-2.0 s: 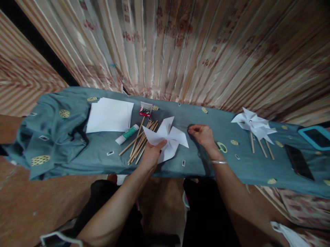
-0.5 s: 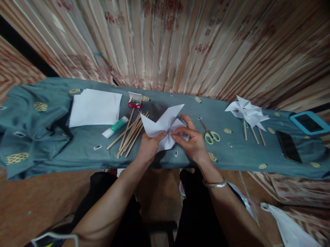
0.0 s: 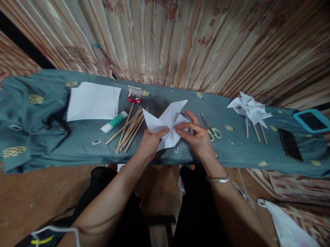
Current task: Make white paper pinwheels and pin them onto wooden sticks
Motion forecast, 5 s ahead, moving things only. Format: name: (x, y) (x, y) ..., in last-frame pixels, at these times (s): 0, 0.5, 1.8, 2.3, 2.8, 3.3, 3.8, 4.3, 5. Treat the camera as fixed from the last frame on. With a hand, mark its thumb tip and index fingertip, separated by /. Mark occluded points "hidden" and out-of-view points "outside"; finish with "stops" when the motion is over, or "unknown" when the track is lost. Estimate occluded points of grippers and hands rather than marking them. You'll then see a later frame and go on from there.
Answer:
left hand: (172, 129)/(169, 124) (173, 130)/(170, 125) (174, 133)/(171, 131) (174, 133)/(171, 128) (173, 133)/(170, 127) (173, 133)/(170, 128) (173, 133)/(172, 128) (175, 133)/(171, 129) (174, 133)/(169, 128)
right hand: (175, 130)/(176, 129) (176, 132)/(175, 131) (175, 132)/(175, 132) (174, 132)/(175, 132) (174, 133)/(175, 132) (174, 133)/(175, 132) (173, 132)/(175, 131) (173, 132)/(180, 116) (174, 132)/(182, 117)

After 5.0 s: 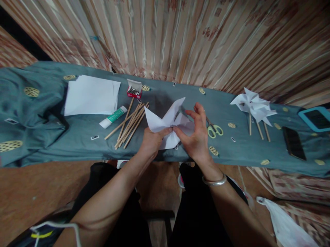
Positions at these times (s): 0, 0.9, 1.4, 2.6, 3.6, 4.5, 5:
left hand: (174, 128)/(169, 124) (172, 129)/(168, 126) (172, 130)/(168, 125) (172, 132)/(170, 126) (173, 131)/(169, 126) (172, 129)/(166, 124) (177, 135)/(171, 129)
right hand: (175, 128)/(183, 112) (175, 131)/(173, 132) (175, 131)/(174, 132) (173, 132)/(172, 133) (173, 132)/(172, 131) (174, 131)/(173, 131) (177, 135)/(176, 128)

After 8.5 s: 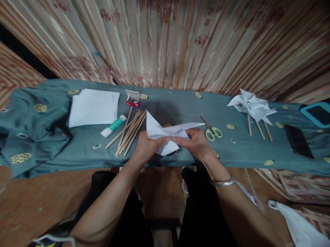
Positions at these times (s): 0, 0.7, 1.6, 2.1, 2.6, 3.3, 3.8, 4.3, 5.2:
white paper pinwheel: (169, 136) (168, 135) (169, 138) (167, 139) (164, 139) (181, 126) (179, 128) (172, 130) (171, 141)
small metal thumbtack: (171, 138) (170, 137) (170, 140) (168, 142) (165, 142) (182, 127) (180, 129) (173, 131) (176, 134)
left hand: (172, 138)/(165, 136) (170, 139)/(165, 135) (170, 142)/(167, 137) (168, 145)/(167, 141) (165, 145)/(163, 141) (138, 128)/(143, 125) (141, 123)/(144, 120) (143, 123)/(148, 123) (169, 129)/(164, 135)
right hand: (170, 138)/(171, 139) (170, 138)/(169, 134) (170, 141)/(170, 137) (167, 142)/(168, 139) (164, 142)/(165, 140) (183, 127)/(184, 126) (180, 129)/(179, 126) (174, 132)/(172, 129) (178, 139)/(177, 139)

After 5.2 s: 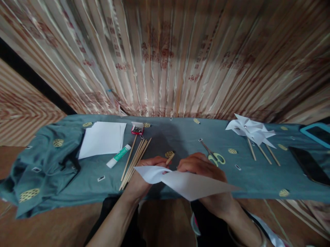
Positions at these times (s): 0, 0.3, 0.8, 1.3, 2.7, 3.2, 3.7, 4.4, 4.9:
white paper pinwheel: (174, 178) (177, 188) (179, 208) (182, 209) (180, 178) (176, 172) (172, 170) (173, 172) (174, 175)
wooden stick: (161, 173) (163, 183) (164, 205) (164, 202) (159, 218) (158, 213) (159, 211) (161, 208) (161, 208)
small metal thumbtack: (179, 170) (180, 174) (182, 192) hidden hidden hidden hidden hidden hidden
left hand: (171, 166)/(168, 169) (174, 175)/(171, 173) (173, 195)/(175, 190) (175, 197)/(174, 189) (179, 190)/(177, 188) (180, 185)/(177, 182) unknown
right hand: (180, 176)/(180, 177) (184, 185)/(183, 184) (186, 208)/(185, 201) (189, 212)/(187, 202) (183, 181)/(179, 171) (178, 174)/(177, 170) (174, 173)/(174, 168) (174, 175)/(174, 168) (174, 178)/(175, 173)

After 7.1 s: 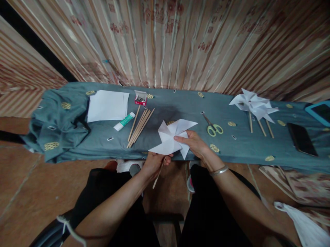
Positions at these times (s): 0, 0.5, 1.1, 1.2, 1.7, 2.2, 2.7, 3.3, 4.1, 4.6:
white paper pinwheel: (173, 137) (171, 139) (172, 142) (172, 142) (173, 142) (179, 146) (190, 152) (193, 150) (191, 150) (188, 149)
wooden stick: (162, 164) (164, 168) (168, 171) (169, 171) (168, 171) (171, 160) (174, 146) (180, 149) stops
right hand: (174, 138)/(173, 136) (168, 141)/(171, 139) (172, 145)/(172, 141) (172, 145)/(173, 141) (173, 144)/(172, 141) (182, 148)/(181, 147) (196, 155)/(193, 145) (196, 149)/(195, 141) (195, 150)/(194, 142) (194, 149)/(193, 144)

